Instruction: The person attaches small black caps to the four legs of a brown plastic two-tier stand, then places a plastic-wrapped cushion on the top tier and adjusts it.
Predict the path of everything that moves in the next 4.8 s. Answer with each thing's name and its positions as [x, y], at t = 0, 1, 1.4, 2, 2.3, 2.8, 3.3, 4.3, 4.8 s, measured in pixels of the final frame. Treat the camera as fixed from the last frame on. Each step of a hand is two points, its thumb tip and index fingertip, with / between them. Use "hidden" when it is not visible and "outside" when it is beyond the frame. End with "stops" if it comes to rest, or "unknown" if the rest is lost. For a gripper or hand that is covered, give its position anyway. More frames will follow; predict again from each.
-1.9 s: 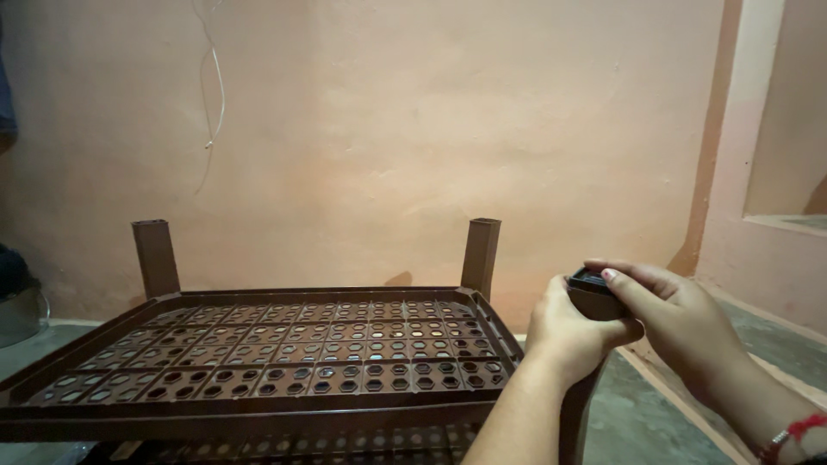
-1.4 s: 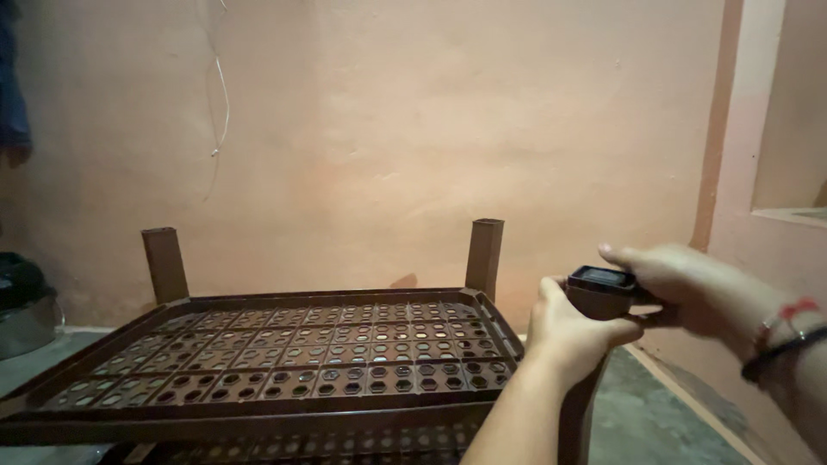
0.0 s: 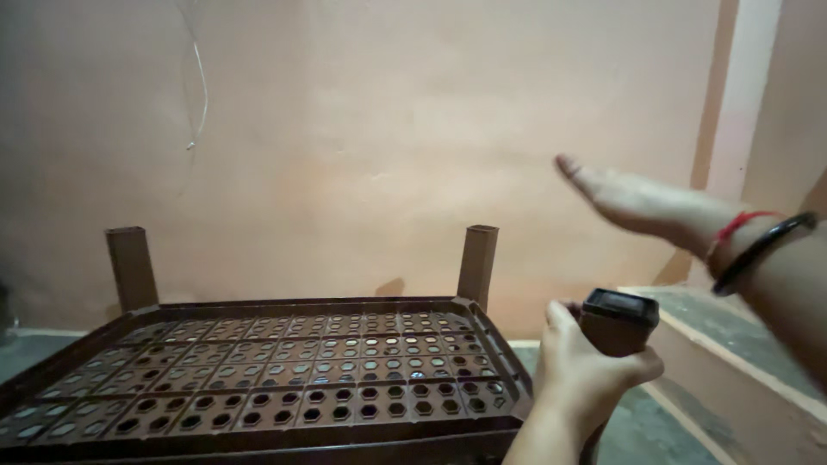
small black square cap: [622, 305] [613, 301] [610, 299] [619, 299] [624, 299] [614, 296] [603, 298] [617, 314] [627, 325]
left hand: [658, 361]/[584, 319] [660, 360]/[609, 321] [651, 358]/[575, 310] [650, 359]/[572, 313] [657, 359]/[578, 313] [645, 363]/[570, 312] [639, 355]/[566, 306] [582, 298]/[607, 309] [592, 401]/[550, 364]
right hand: [533, 257]/[554, 272] [528, 264]/[560, 286] [544, 251]/[567, 305] [543, 274]/[578, 312] [549, 269]/[580, 310] [551, 257]/[575, 306] [531, 258]/[567, 300] [543, 323]/[573, 311] [653, 447]/[628, 374]

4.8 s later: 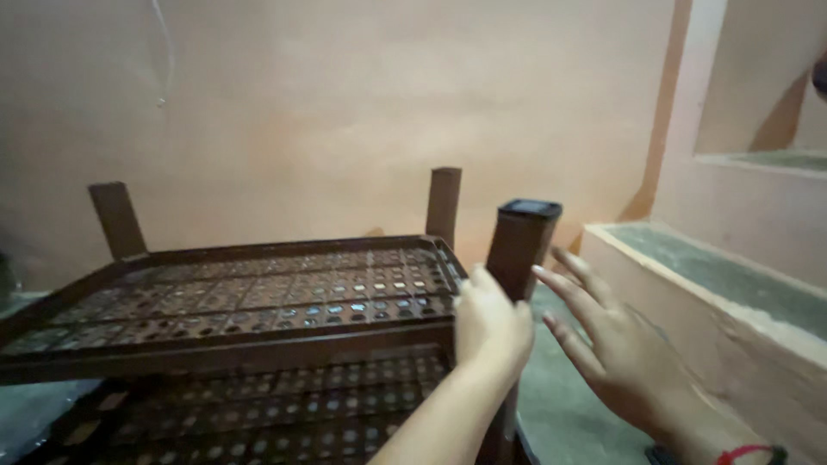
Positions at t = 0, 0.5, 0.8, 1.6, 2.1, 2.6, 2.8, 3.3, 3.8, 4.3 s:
small black square cap: hidden outside outside outside outside [615, 434] [614, 428] [505, 389] [150, 315] outside
left hand: [522, 303]/[488, 277] outside/[600, 440] outside/[573, 463] outside outside outside/[554, 433] [582, 447]/[546, 399] [496, 358]/[493, 328] [176, 279]/[202, 241] outside
right hand: [561, 328]/[547, 275] [633, 454]/[637, 437] outside/[667, 461] outside outside [637, 435]/[620, 437] [646, 430]/[620, 425] [553, 364]/[524, 366] [226, 330]/[248, 263] [9, 277]/[57, 251]

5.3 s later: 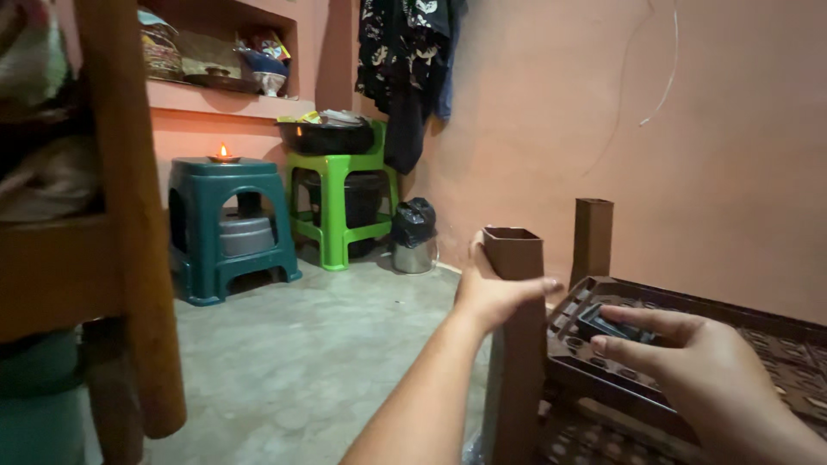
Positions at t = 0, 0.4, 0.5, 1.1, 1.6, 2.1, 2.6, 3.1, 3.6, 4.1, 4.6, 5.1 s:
small black square cap: [612, 327] [608, 289] [590, 254] [509, 236] [497, 244] [494, 247] [477, 247] [477, 251] [503, 265] [503, 265] [503, 265] [497, 272]
left hand: [556, 282]/[507, 239] [558, 281]/[514, 262] [557, 275]/[524, 254] [506, 242]/[517, 231] [529, 259]/[507, 235] [495, 248]/[509, 238] [478, 244]/[500, 242] [506, 264]/[499, 260] [545, 294]/[496, 278] [545, 265]/[509, 249] [549, 288]/[503, 273] [539, 289]/[499, 268]
right hand: [599, 348]/[609, 330] [606, 297]/[610, 289] [590, 260]/[592, 256] [480, 244]/[513, 235] [476, 255]/[502, 248] [469, 266]/[497, 229] [477, 266]/[491, 254] [459, 255]/[487, 262] [456, 123]/[473, 119] [459, 217]/[492, 255] [459, 74]/[490, 92] [472, 220]/[491, 240]

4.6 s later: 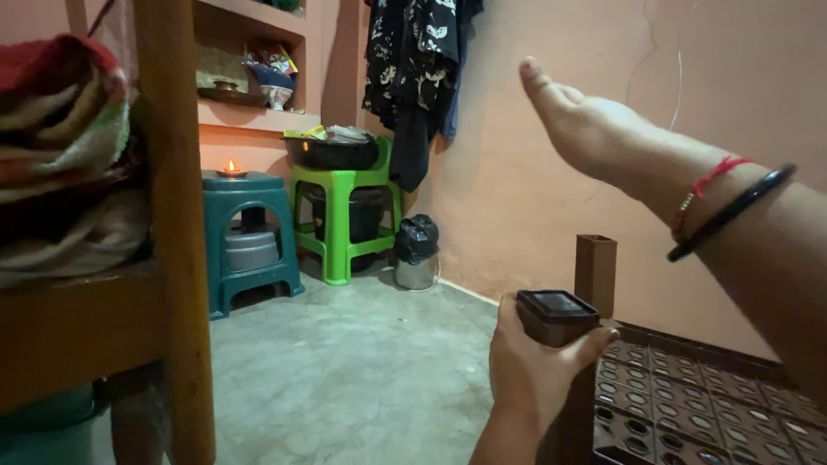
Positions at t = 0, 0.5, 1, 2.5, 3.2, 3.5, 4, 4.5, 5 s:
brown plastic two-tier stand: [678, 407] [678, 407] [678, 407] [678, 407] [678, 407] [678, 407] [678, 407] [678, 407] outside
small black square cap: [557, 305] [535, 307] [559, 305] [558, 296] [561, 294] [568, 296] [564, 296] stops
left hand: [609, 336]/[551, 313] [594, 334]/[545, 307] [607, 365]/[555, 307] [526, 277]/[543, 290] [528, 278]/[548, 294] [533, 277]/[555, 296] [529, 277]/[553, 302] [526, 292]/[539, 331] [619, 388]/[577, 374]
right hand: [521, 103]/[540, 121] [507, 249]/[523, 270] [548, 281]/[533, 313] [560, 277]/[546, 303] [573, 283]/[551, 298] [583, 287]/[555, 300] [589, 289]/[567, 296] [666, 367]/[659, 363] outside

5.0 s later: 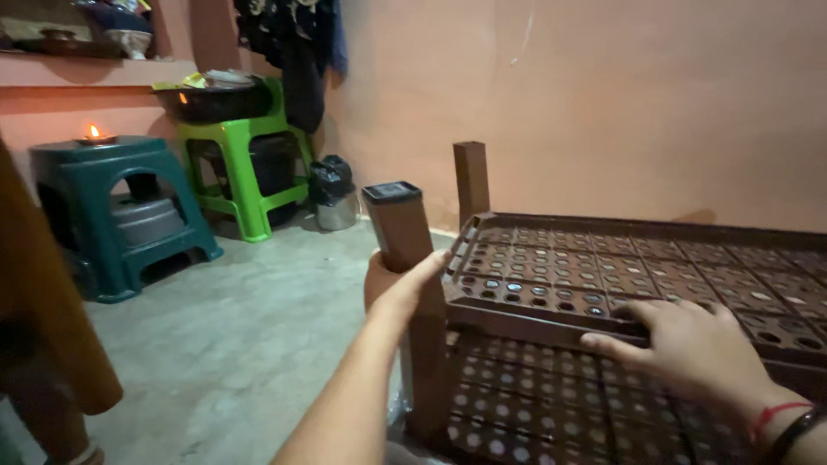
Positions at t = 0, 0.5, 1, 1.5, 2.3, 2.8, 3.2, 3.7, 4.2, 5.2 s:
brown plastic two-tier stand: [607, 323] [636, 335] [657, 322] [667, 317] [681, 317] [710, 326] [789, 362] outside outside outside
left hand: [443, 256]/[424, 256] [479, 261]/[441, 258] [536, 256]/[489, 256] [566, 261]/[514, 261] [568, 319]/[528, 276] [601, 347]/[586, 300] [672, 386]/[662, 356] outside outside outside
right hand: [596, 344]/[633, 319] [660, 369]/[655, 312] [707, 360]/[693, 298] [723, 355]/[711, 295] [575, 268]/[590, 237] [574, 258]/[577, 212] [692, 299]/[668, 239] outside outside outside

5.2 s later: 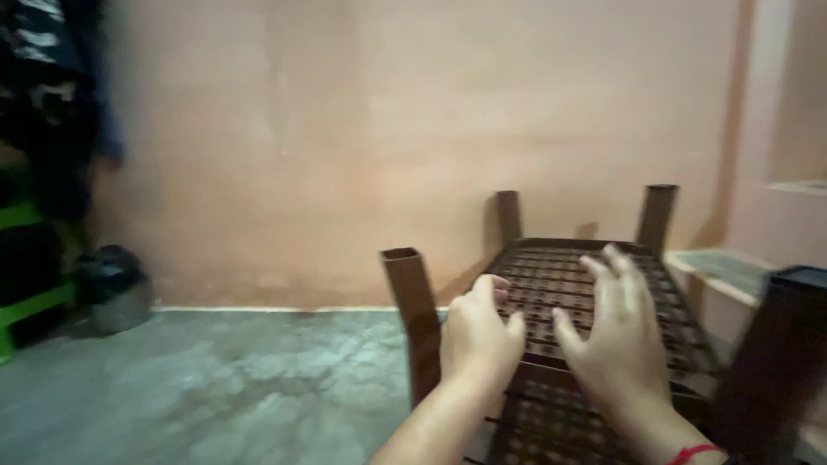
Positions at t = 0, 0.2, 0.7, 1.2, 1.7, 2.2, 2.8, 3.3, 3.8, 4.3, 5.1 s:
brown plastic two-tier stand: [581, 355] [581, 355] [530, 334] [535, 334] [505, 342] [483, 351] [486, 363] stops
small black square cap: hidden hidden hidden hidden hidden hidden hidden outside outside outside [823, 424]
left hand: [517, 314]/[503, 290] [415, 299]/[405, 282] [403, 288]/[367, 291] [436, 302]/[422, 279] [407, 318]/[382, 297] [401, 346]/[358, 317] [569, 340]/[556, 316] [805, 413]/[803, 383] [822, 432]/[811, 409] outside/[803, 443] [796, 450]/[769, 422]
right hand: [555, 311]/[594, 259] [454, 330]/[487, 278] [402, 319]/[437, 283] [414, 324]/[419, 294] [390, 348]/[389, 316] [376, 377]/[368, 339] [549, 323]/[534, 312] [803, 373]/[800, 372] outside outside [809, 424]/outside

